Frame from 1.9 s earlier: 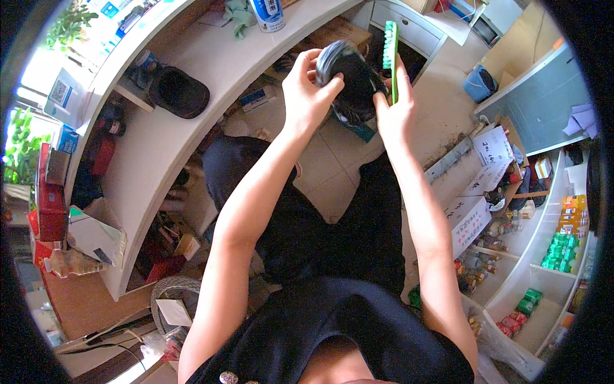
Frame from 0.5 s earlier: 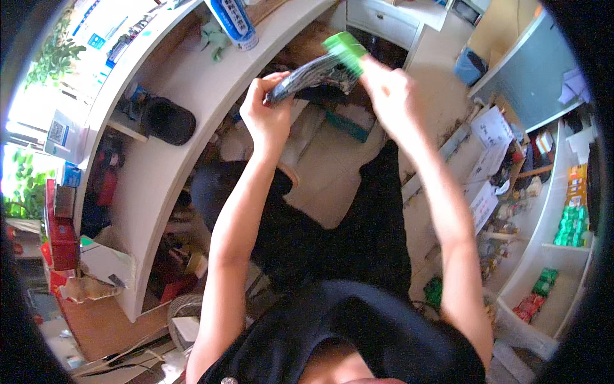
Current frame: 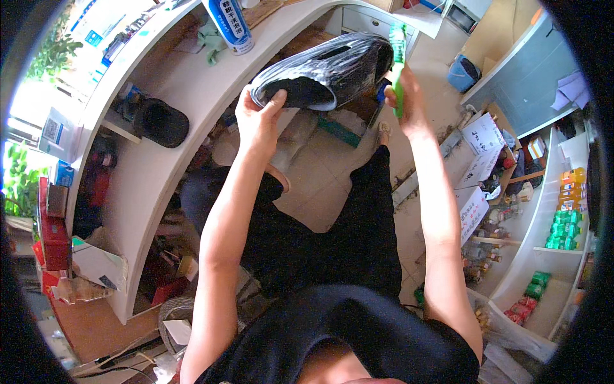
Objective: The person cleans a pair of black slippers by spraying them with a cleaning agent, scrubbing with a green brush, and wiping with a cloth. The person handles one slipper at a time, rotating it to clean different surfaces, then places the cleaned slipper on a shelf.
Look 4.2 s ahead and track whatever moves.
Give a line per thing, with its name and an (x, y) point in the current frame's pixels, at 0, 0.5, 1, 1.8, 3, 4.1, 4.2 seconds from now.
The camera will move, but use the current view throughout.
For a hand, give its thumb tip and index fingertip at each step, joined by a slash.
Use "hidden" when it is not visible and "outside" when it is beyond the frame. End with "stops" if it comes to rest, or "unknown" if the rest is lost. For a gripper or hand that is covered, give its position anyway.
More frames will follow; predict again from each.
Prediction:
black slipper: (324, 70) (358, 59) (304, 83) (299, 91) (296, 83) (324, 96) (328, 99)
green brush: (397, 61) (428, 44) (391, 36) (353, 52) (322, 98) (345, 95) (345, 91)
left hand: (284, 90)/(269, 83) (304, 106)/(296, 98) (319, 117)/(328, 67) (337, 134)/(325, 71) (334, 140)/(335, 83) (314, 102)/(324, 86) (324, 105)/(329, 92)
right hand: (395, 73)/(394, 59) (401, 64)/(418, 52) (391, 64)/(398, 44) (367, 83)/(360, 63) (354, 110)/(343, 94) (356, 128)/(356, 108) (356, 112)/(356, 93)

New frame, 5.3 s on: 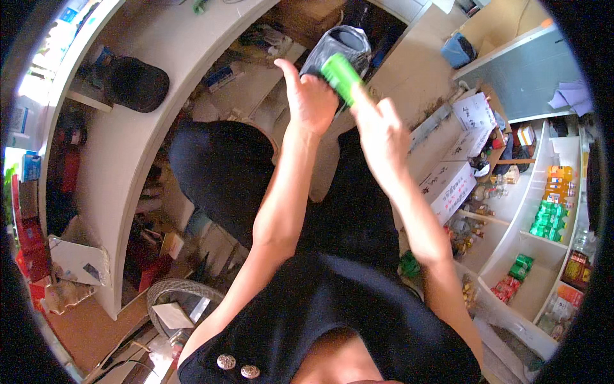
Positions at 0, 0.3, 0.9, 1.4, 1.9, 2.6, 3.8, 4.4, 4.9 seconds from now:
black slipper: (338, 56) (341, 60) (352, 67) (328, 63) (327, 76) (345, 81) (338, 76) (345, 82) (335, 93)
green brush: (347, 81) (334, 88) (339, 84) (342, 96) (348, 87) (393, 49) (391, 91) (402, 59) (387, 58)
left hand: (277, 53)/(330, 77) (270, 67)/(335, 56) (281, 72)/(344, 64) (261, 64)/(323, 48) (273, 62)/(322, 52) (294, 59)/(341, 59) (344, 92)/(340, 62) (368, 101)/(357, 69) (385, 130)/(367, 84)
right hand: (357, 113)/(357, 89) (343, 118)/(342, 96) (349, 109)/(349, 86) (353, 120)/(355, 98) (354, 120)/(359, 94) (393, 67)/(390, 56) (394, 116)/(398, 96) (407, 93)/(405, 77) (405, 86)/(401, 65)

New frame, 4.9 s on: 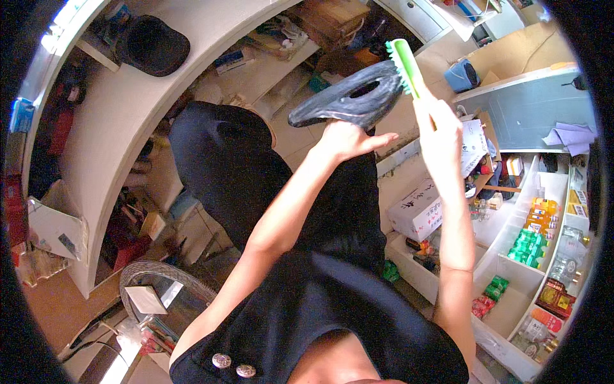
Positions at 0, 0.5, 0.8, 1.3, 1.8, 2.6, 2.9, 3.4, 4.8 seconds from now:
black slipper: (351, 96) (351, 101) (351, 101) (350, 102) (346, 106) (350, 79) (351, 84) (353, 94) (379, 136)
green brush: (409, 73) (395, 92) (418, 77) (404, 73) (400, 79) (381, 102) (389, 52) (387, 80) (402, 114)
left hand: (392, 139)/(383, 93) (386, 140)/(381, 101) (383, 145)/(376, 104) (386, 142)/(379, 103) (381, 145)/(374, 102) (379, 122)/(361, 71) (312, 62)/(343, 53) (331, 70)/(353, 63) (365, 158)/(363, 126)
right hand: (420, 101)/(420, 82) (404, 132)/(405, 104) (418, 117)/(423, 89) (408, 116)/(410, 101) (407, 118)/(410, 106) (390, 123)/(389, 113) (394, 86)/(397, 64) (386, 106)/(395, 82) (415, 165)/(388, 117)

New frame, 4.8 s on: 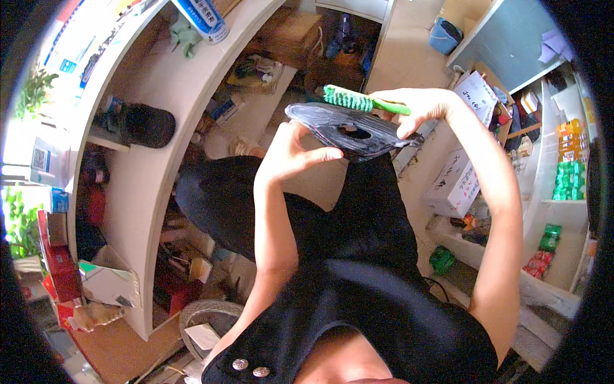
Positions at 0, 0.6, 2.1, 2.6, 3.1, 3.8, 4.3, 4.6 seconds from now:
black slipper: (351, 131) (314, 83) (307, 82) (302, 83) (300, 91) (299, 89) (304, 82) (301, 81)
green brush: (366, 101) (365, 40) (334, 70) (337, 28) (331, 42) (310, 78) stops
left hand: (341, 156)/(333, 128) (266, 105)/(285, 109) (284, 105)/(298, 93) (321, 115)/(287, 98) (325, 115)/(290, 94) (244, 124)/(288, 114) (244, 118)/(290, 91) (248, 119)/(294, 89)
right hand: (397, 143)/(359, 109) (382, 66)/(381, 42) (344, 104)/(348, 79) (357, 51)/(354, 35) (351, 83)/(347, 66) (332, 118)/(318, 98) (336, 115)/(327, 90) (343, 86)/(332, 64)

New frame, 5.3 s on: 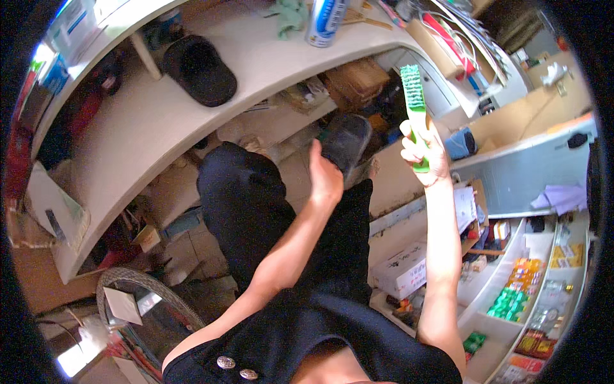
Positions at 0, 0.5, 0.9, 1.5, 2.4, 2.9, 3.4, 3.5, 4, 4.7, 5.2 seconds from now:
black slipper: (345, 142) (343, 148) (351, 139) (391, 149) (399, 200) (390, 179) (373, 187) (393, 170) (389, 179) (362, 190) (384, 185)
green brush: (416, 113) (249, 54) (254, 51) stops
pale green cloth: (289, 16) (289, 16) (295, 20) (371, 207) (434, 195) (385, 200) (409, 151) (383, 186) (440, 153) (423, 172) (422, 163)
left hand: (316, 138)/(335, 132) (333, 146)/(346, 140) (330, 146)/(342, 143) (335, 155)/(373, 165) (392, 246)/(392, 207) (374, 241)/(379, 216) (380, 232)/(383, 199) (372, 235)/(374, 210) (380, 227)/(387, 180) (378, 226)/(381, 201) (383, 221)/(387, 177)
right hand: (420, 124)/(412, 110) (268, 43)/(273, 27) (300, 9)/outside (388, 205)/(399, 196) (442, 161)/(432, 161) (337, 204)/(334, 201) (395, 174)/(394, 163) (362, 202)/(361, 186) (442, 139)/(441, 132) (428, 168)/(443, 145) (429, 168)/(419, 155)

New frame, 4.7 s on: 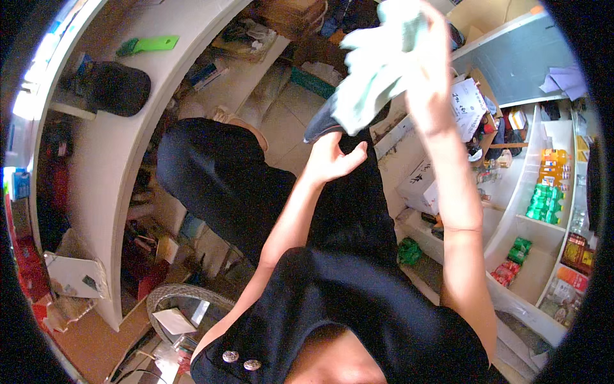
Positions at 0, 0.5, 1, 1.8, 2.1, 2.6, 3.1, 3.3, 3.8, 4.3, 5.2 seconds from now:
black slipper: (330, 115) (345, 100) (325, 67) (322, 85) (337, 79) (329, 66) (338, 87) (332, 82) (325, 73) (317, 77) (338, 64)
pale green cloth: (378, 65) (385, 59) (347, 132) (368, 103) (326, 82) (337, 81) (352, 82) (353, 99) (357, 104) (352, 84) (373, 123)
left hand: (365, 147)/(358, 118) (361, 142)/(347, 89) (296, 114)/(302, 70) (345, 123)/(325, 77) (255, 114)/(318, 86) (244, 114)/(304, 84) (253, 118)/(325, 86) (245, 119)/(298, 113) (269, 104)/(311, 83) (268, 107)/(307, 81) (312, 110)/(297, 88)
right hand: (381, 58)/(388, 22) (396, 61)/(377, 50) (358, 116)/(361, 91) (390, 64)/(379, 53) (318, 125)/(306, 110) (316, 121)/(309, 100) (303, 103)/(297, 96) (334, 141)/(321, 135) (330, 111)/(325, 91) (333, 114)/(328, 92) (365, 89)/(365, 77)

